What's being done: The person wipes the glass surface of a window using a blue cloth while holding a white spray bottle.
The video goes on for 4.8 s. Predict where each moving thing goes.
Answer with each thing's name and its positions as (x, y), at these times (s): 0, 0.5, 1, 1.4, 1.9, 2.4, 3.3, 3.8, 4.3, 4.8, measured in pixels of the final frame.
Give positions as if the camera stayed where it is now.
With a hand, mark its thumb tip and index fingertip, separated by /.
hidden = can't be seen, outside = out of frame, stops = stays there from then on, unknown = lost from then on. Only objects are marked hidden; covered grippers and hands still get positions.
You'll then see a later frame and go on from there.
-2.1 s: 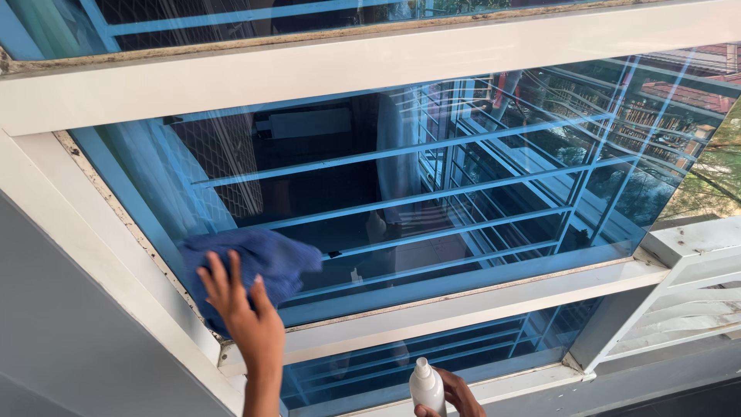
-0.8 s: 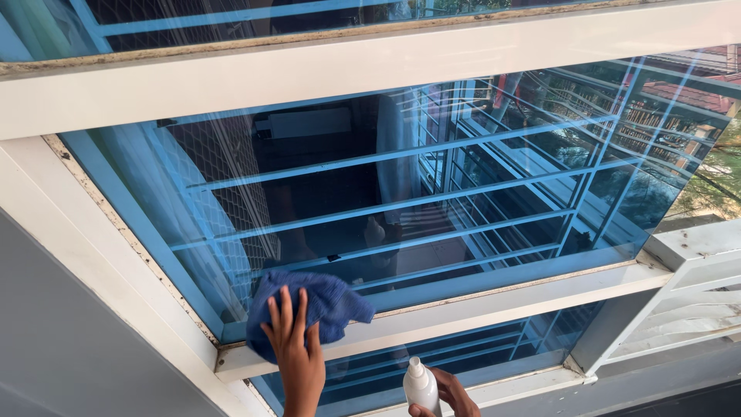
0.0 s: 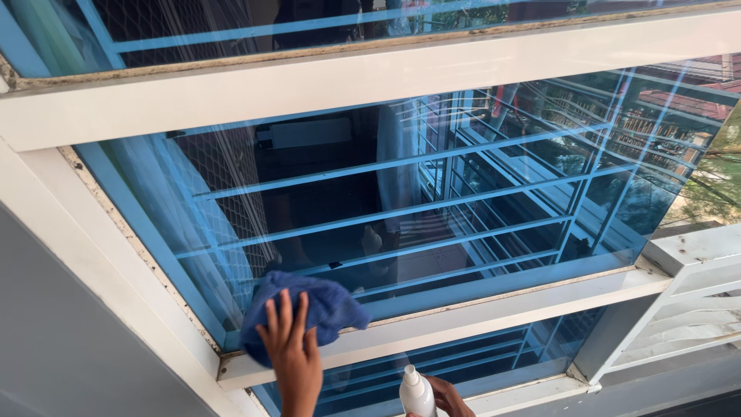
blue cloth: (303, 310) (312, 290) (268, 279) (311, 314) (272, 309) (361, 320) (322, 304) (337, 293) (351, 296) (282, 326)
white spray bottle: (417, 396) (419, 391) (422, 400) (416, 402) (415, 406) (420, 401) (476, 383) (490, 384) (471, 375) (442, 375)
left hand: (313, 322)/(304, 294) (320, 306)/(313, 276) (271, 295)/(255, 269) (318, 328)/(312, 301) (279, 321)/(262, 297) (365, 332)/(360, 304) (327, 319)/(309, 295) (341, 307)/(324, 287) (356, 317)/(327, 292) (294, 333)/(263, 316)
right hand: (410, 408)/(424, 370) (413, 399)/(429, 365) (415, 406)/(432, 372) (409, 409)/(427, 374) (409, 412)/(424, 377) (411, 406)/(428, 373) (489, 377)/(506, 336) (502, 382)/(506, 341) (467, 377)/(483, 344) (437, 377)/(455, 350)

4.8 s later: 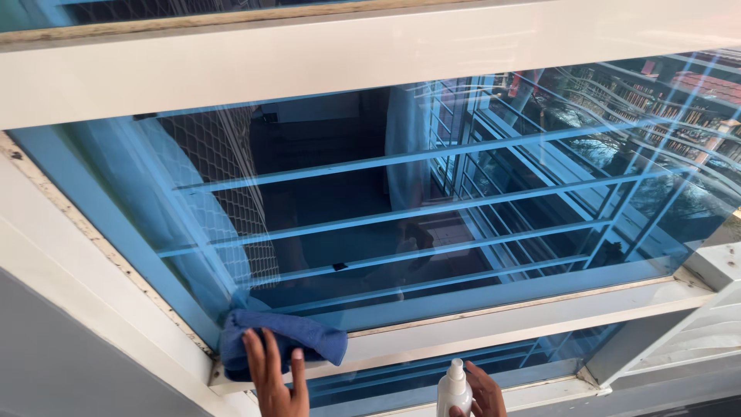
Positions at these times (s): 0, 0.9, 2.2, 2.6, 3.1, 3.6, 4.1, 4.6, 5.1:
blue cloth: (281, 339) (266, 310) (351, 329) (363, 320) (396, 323) (472, 260) (495, 256) (488, 263) (540, 237)
white spray bottle: (455, 393) (450, 414) (418, 409) (396, 382) (370, 372) (305, 413) (289, 394) (317, 386) (316, 382)
left hand: (294, 349)/(260, 327) (272, 322)/(248, 316) (332, 359)/(326, 339) (405, 412)/(382, 380) (376, 395)/(360, 340) outside/(290, 391) (302, 411)/(270, 388) (332, 405)/(299, 375) (331, 400)/(297, 372)
right hand: (450, 395)/(471, 366) (451, 414)/(470, 373) (414, 406)/(438, 357) (391, 385)/(410, 334) (416, 345)/(387, 336) (450, 300)/(469, 267) (478, 291)/(486, 267) (474, 297)/(483, 269) (510, 271)/(565, 240)

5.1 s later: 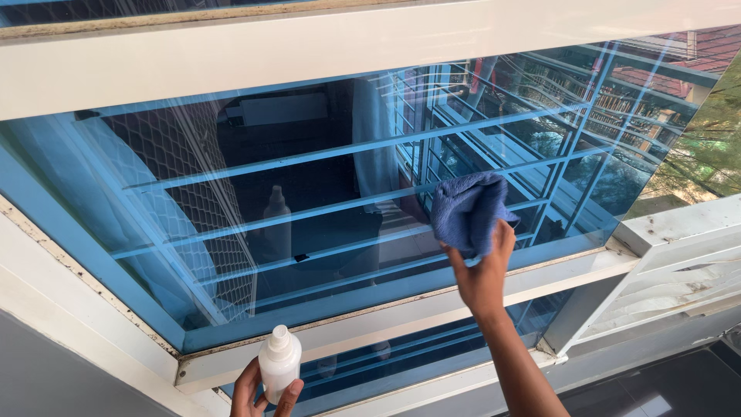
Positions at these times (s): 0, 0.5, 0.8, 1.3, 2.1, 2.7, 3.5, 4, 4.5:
blue cloth: (471, 211) (480, 194) (412, 249) (383, 240) (411, 292) (515, 205) (508, 241) (399, 274) (515, 200)
white spray bottle: (279, 365) (266, 375) (270, 368) (286, 362) (276, 375) (255, 390) (264, 380) (314, 363) hidden
left hand: (294, 380)/(261, 358) (281, 382)/(248, 363) (286, 385)/(253, 364) (301, 380)/(271, 357) (292, 396)/(259, 373) (270, 407)/(235, 388) (279, 397)/(248, 375) (327, 382)/(301, 353) unknown
right hand: (448, 244)/(491, 212) (482, 228)/(486, 192) (423, 276)/(412, 245) (392, 269)/(382, 241) (418, 316)/(416, 290) (486, 219)/(522, 208) (484, 241)/(514, 240) (412, 297)/(405, 270) (493, 209)/(522, 203)

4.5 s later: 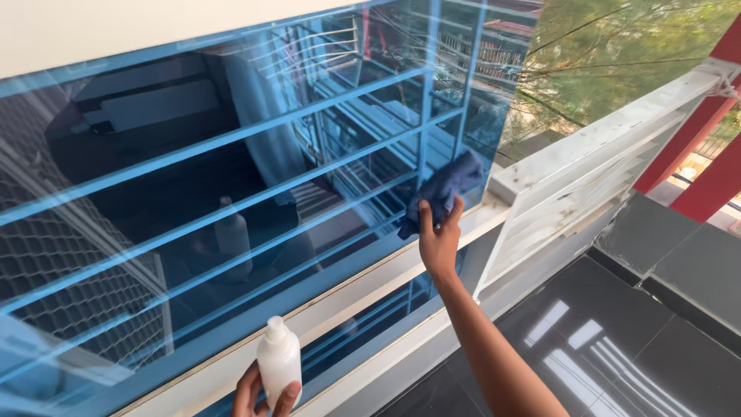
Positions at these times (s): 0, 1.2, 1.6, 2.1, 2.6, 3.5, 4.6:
blue cloth: (443, 190) (497, 178) (522, 212) (495, 181) (551, 148) (552, 98) (493, 185)
right hand: (423, 202)/(450, 192) (498, 204)/(506, 179) (502, 217)/(527, 207) (482, 208)/(503, 177) (521, 168)/(540, 151) (535, 138)/(550, 114) (483, 215)/(487, 190)

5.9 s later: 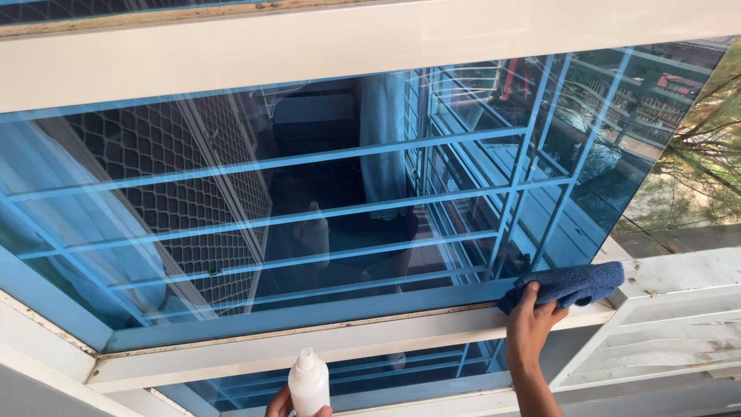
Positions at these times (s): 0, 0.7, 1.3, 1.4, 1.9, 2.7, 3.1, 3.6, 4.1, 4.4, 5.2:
blue cloth: (563, 286) (449, 265) (315, 290) (315, 292) (439, 303) (405, 271) (424, 281) (348, 302) (386, 281) (428, 277) (408, 296)
white spray bottle: (309, 385) (276, 364) (226, 368) (218, 372) (212, 370) (213, 372) (210, 381) (219, 380) (213, 380) (210, 393) (233, 383)
left hand: (326, 391)/(298, 367) (285, 382)/(259, 356) (233, 393)/(214, 362) (225, 394)/(207, 364) (220, 392)/(197, 365) (223, 394)/(201, 369) (221, 402)/(195, 374) (228, 402)/(206, 375) (222, 404)/(197, 377) (221, 410)/(196, 384) (245, 401)/(220, 375)
right hand: (534, 283)/(543, 282) (444, 300)/(449, 274) (326, 323)/(318, 303) (337, 320)/(325, 303) (428, 297)/(436, 297) (385, 299)/(392, 291) (400, 286)/(423, 289) (344, 333)/(348, 300) (378, 306)/(390, 288) (397, 287)/(421, 282) (411, 326)/(406, 298)

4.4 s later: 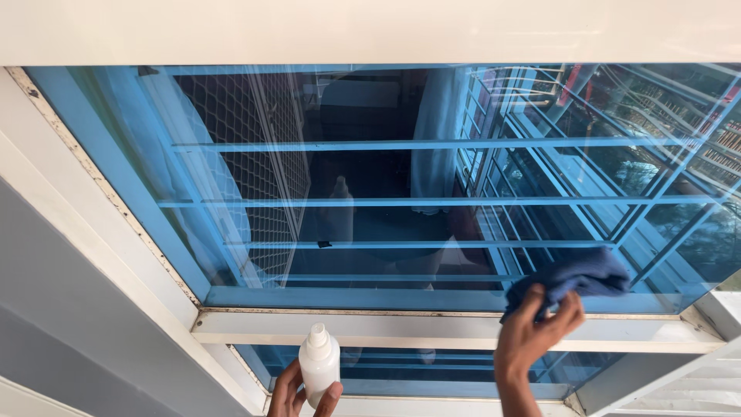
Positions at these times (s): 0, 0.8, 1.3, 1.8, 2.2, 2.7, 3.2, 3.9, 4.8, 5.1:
blue cloth: (568, 280) (530, 296) (436, 301) (544, 292) (458, 299) (571, 284) (472, 292) (482, 296) (481, 287) (541, 281)
white spray bottle: (320, 365) (329, 358) (325, 356) (326, 353) (349, 335) (324, 332) (315, 326) (312, 327) (319, 316) (326, 315)
left hand: (334, 382)/(303, 354) (343, 377)/(314, 349) (339, 377)/(310, 347) (339, 373)/(313, 343) (362, 358)/(332, 329) (342, 356)/(311, 328) (332, 348)/(301, 322) (331, 349)/(302, 323) (337, 341)/(310, 312) (344, 339)/(315, 311)
right hand: (533, 287)/(554, 284) (530, 327)/(530, 298) (438, 327)/(440, 303) (527, 306)/(547, 294) (457, 318)/(467, 297) (547, 299)/(569, 292) (462, 306)/(481, 290) (483, 313)/(489, 296) (483, 303)/(489, 288) (518, 292)/(536, 278)

